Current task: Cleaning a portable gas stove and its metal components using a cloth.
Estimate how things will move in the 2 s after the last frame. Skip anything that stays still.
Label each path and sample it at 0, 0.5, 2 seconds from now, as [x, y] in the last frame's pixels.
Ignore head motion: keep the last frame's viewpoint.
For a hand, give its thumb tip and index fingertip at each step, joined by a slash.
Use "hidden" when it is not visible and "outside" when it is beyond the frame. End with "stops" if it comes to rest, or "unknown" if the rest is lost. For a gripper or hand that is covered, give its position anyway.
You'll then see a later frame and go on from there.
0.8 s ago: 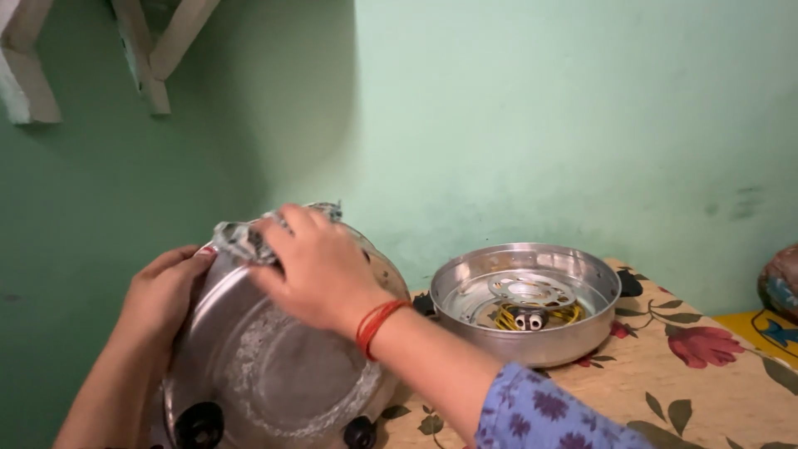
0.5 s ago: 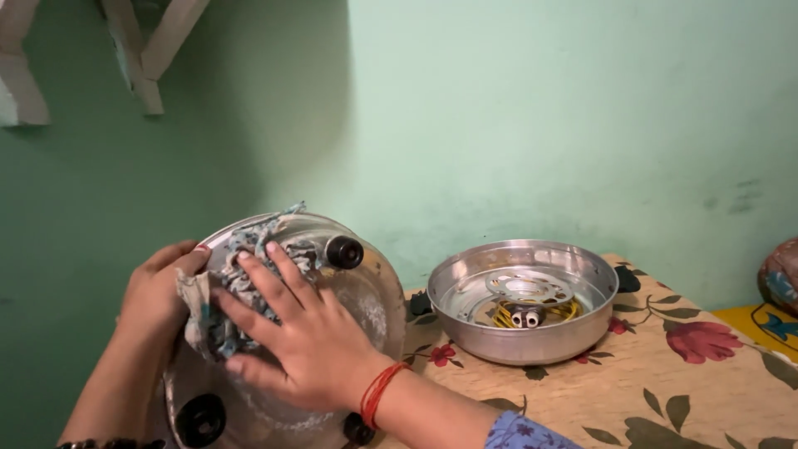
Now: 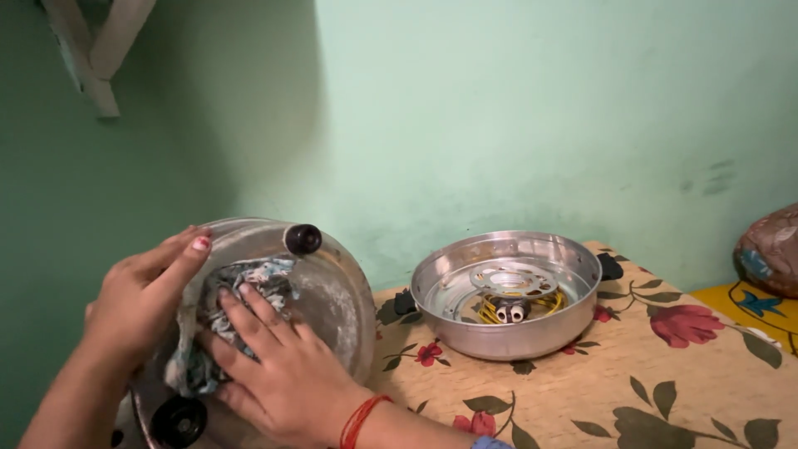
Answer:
grey and blue patterned cloth: [231, 318] [253, 298] [243, 309]
left hand: [199, 244]/[202, 235] [211, 250]/[215, 225] [211, 263]/[196, 232]
right hand: [221, 394]/[207, 336] [230, 359]/[228, 301] [224, 395]/[224, 307]

